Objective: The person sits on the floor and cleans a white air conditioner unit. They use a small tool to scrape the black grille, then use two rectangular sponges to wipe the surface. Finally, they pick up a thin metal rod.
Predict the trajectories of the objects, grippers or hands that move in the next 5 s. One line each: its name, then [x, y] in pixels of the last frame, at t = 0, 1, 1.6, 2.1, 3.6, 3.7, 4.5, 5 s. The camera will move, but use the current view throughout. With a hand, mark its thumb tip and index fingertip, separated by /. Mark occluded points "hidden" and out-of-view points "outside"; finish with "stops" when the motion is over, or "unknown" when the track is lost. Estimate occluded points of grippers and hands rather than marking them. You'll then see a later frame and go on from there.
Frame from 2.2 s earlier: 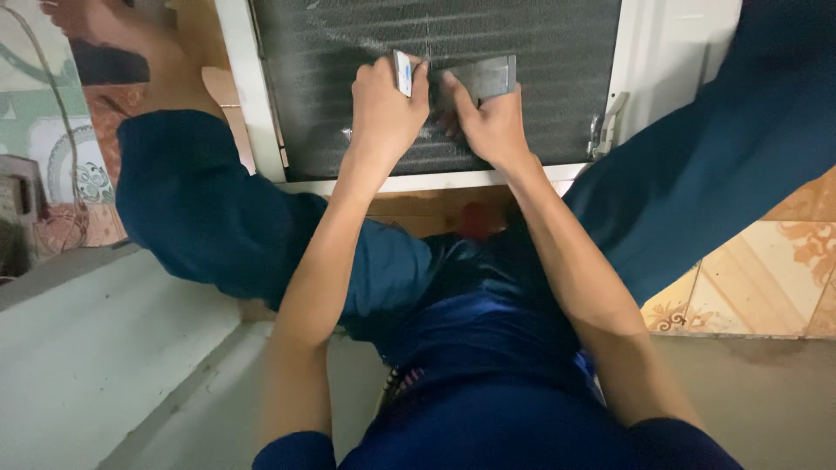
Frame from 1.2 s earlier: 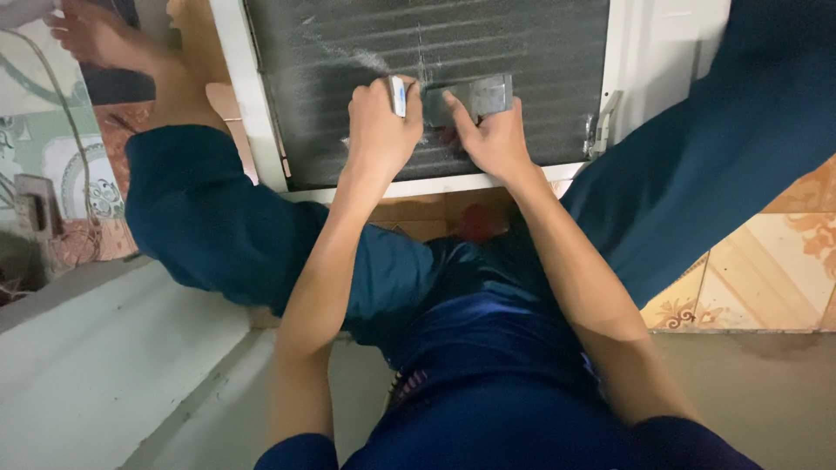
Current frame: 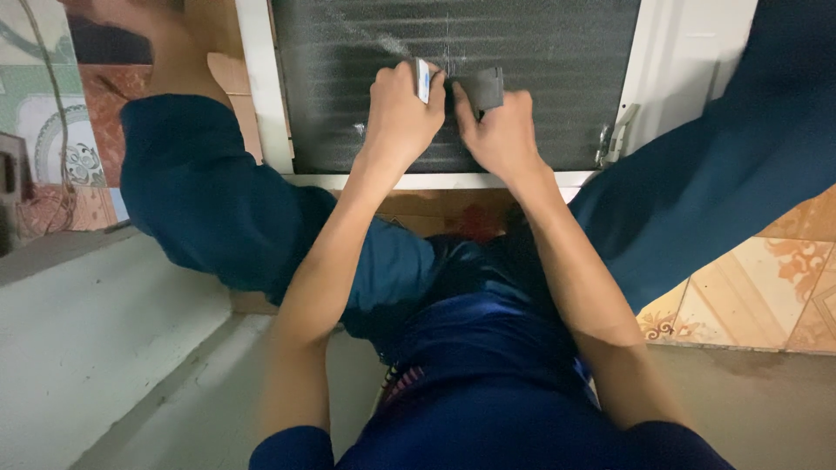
metal scraper with white label: [423, 81] [413, 78] [415, 78] [406, 85] [415, 118] [419, 117] [422, 98] [421, 96]
plain grey metal scraper: [477, 89] [496, 88] [500, 95] [501, 91] [501, 94] [501, 95] [490, 104] [489, 105]
left hand: [438, 81]/[438, 80] [433, 77]/[432, 75] [433, 77]/[434, 77] [427, 80]/[431, 79] [430, 115]/[436, 117] [431, 114]/[435, 116] [435, 90]/[435, 94] [433, 91]/[436, 92]
right hand: [461, 92]/[469, 102] [474, 87]/[466, 104] [474, 97]/[476, 102] [477, 92]/[477, 97] [476, 95]/[475, 103] [476, 95]/[475, 102] [464, 107]/[477, 121] [464, 107]/[475, 122]

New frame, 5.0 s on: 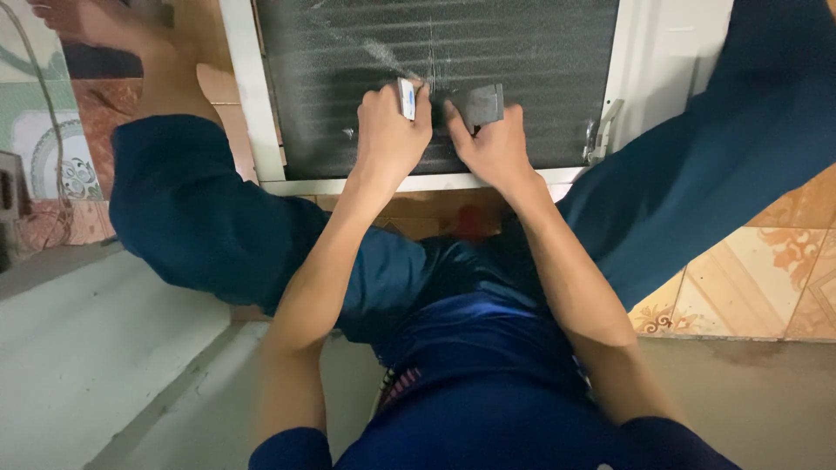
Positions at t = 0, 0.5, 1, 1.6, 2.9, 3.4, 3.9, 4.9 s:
plain grey metal scraper: [475, 106] [460, 97] [481, 106] [510, 98] [486, 70] [485, 49] [444, 36] [472, 56]
right hand: [451, 109]/[463, 123] [447, 109]/[453, 115] [453, 107]/[461, 130] [484, 92]/[479, 101] [463, 65]/[468, 88] [459, 45]/[457, 62] [435, 40]/[452, 69] [449, 62]/[457, 84]

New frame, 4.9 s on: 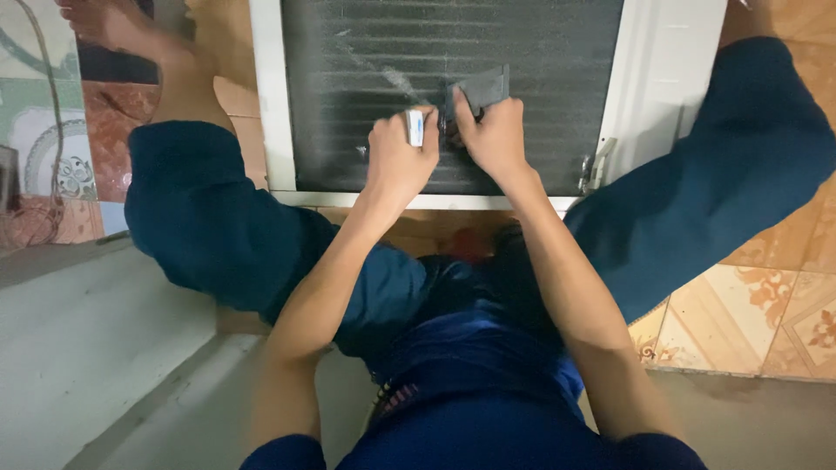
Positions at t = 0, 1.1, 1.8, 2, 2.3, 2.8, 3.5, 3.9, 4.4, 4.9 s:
metal scraper with white label: [415, 127] [420, 82] [424, 82] [426, 82] [429, 81] [431, 100] [426, 109] stops
plain grey metal scraper: [479, 90] [479, 88] [487, 88] [489, 90] [492, 92] [496, 103] [483, 100] [462, 84] [466, 90] [485, 100]
left hand: [431, 120]/[436, 117] [434, 83]/[436, 83] [439, 83]/[435, 84] [439, 84]/[436, 83] [439, 84]/[436, 85] [441, 100]/[442, 102] [440, 111]/[435, 111] [432, 110]/[430, 123] [434, 106]/[429, 112] [432, 108]/[432, 115]
right hand: [459, 94]/[465, 114] [463, 95]/[471, 136] [468, 95]/[471, 128] [473, 94]/[476, 136] [474, 98]/[475, 139] [484, 104]/[487, 142] [464, 108]/[471, 125] [444, 101]/[460, 123] [450, 107]/[454, 115] [469, 104]/[458, 114]

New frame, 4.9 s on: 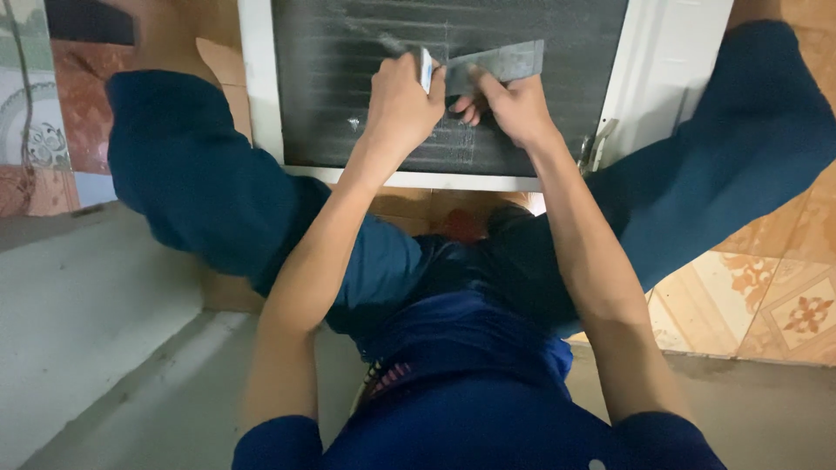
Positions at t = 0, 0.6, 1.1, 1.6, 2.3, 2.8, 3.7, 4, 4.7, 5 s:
plain grey metal scraper: [495, 67] [495, 118] [492, 124] [487, 128] [483, 128] [485, 129] [469, 130] [457, 126] [466, 106] [469, 99]
right hand: [477, 71]/[465, 82] [477, 122]/[476, 123] [477, 129]/[480, 131] [469, 130]/[476, 134] [465, 131]/[474, 142] [467, 133]/[478, 144] [453, 141]/[465, 152] [443, 145]/[449, 135] [453, 127]/[457, 131] [452, 115]/[459, 127]

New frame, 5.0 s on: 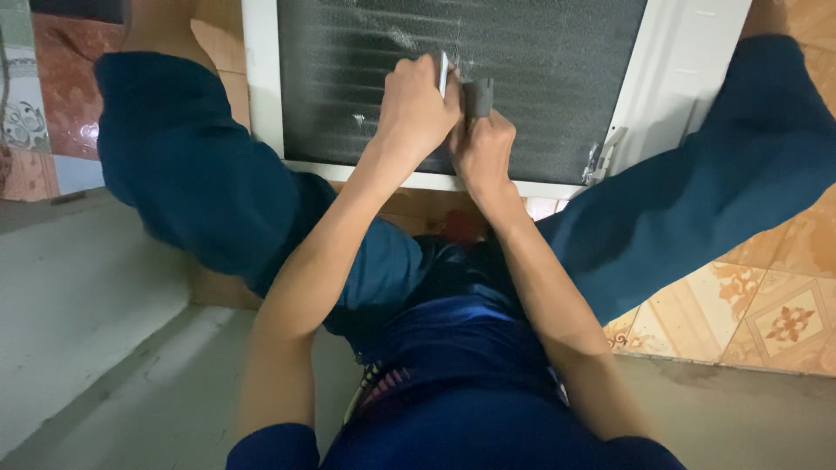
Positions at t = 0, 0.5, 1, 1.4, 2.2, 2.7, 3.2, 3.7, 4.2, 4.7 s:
metal scraper with white label: [443, 74] [481, 70] [489, 71] [479, 73] [506, 72] [497, 71] [531, 66] [545, 71] [588, 25] [418, 59]
plain grey metal scraper: [478, 99] [534, 90] [542, 100] [518, 99] [573, 98] [544, 97] [581, 91] [631, 96] [614, 102] [572, 104]
left hand: [451, 73]/[441, 88] [450, 79]/[447, 82] [449, 80]/[447, 81] [449, 80]/[448, 87] [451, 81]/[448, 83] [450, 82]/[448, 82] [458, 73]/[451, 80] [454, 79]/[450, 80] [452, 49]/[452, 28] [426, 44]/outside
right hand: [460, 114]/[466, 128] [474, 96]/[473, 130] [479, 105]/[476, 135] [471, 108]/[474, 131] [494, 99]/[489, 135] [477, 102]/[481, 141] [477, 93]/[491, 146] [499, 91]/[505, 147] [515, 96]/[499, 121] [532, 91]/[567, 61]

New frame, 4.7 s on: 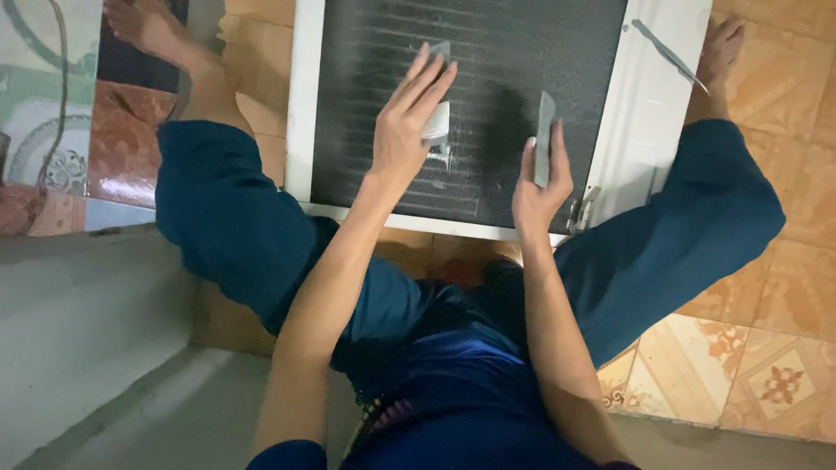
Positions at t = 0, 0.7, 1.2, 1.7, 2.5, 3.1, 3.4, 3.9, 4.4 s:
metal scraper with white label: [438, 94] [458, 129] [419, 113] stops
plain grey metal scraper: [545, 137] [605, 145] [568, 127] stops
thin metal rod (tweezers): [669, 55] [669, 55] [669, 55] [669, 55] [669, 55] [669, 55] [669, 55] [669, 55] [665, 76]
left hand: [439, 106]/[457, 69] [442, 101]/[445, 48] [490, 132]/[494, 68] [490, 125]/[493, 66] [454, 112]/[476, 64] outside outside outside outside
right hand: [528, 146]/[557, 122] [521, 125]/[579, 99] [513, 139]/[553, 112] [497, 126]/[537, 99] [667, 44]/[687, 5] [647, 53]/[666, 31] [624, 74]/[629, 60] [648, 51]/[653, 46] [657, 27]/[652, 20]

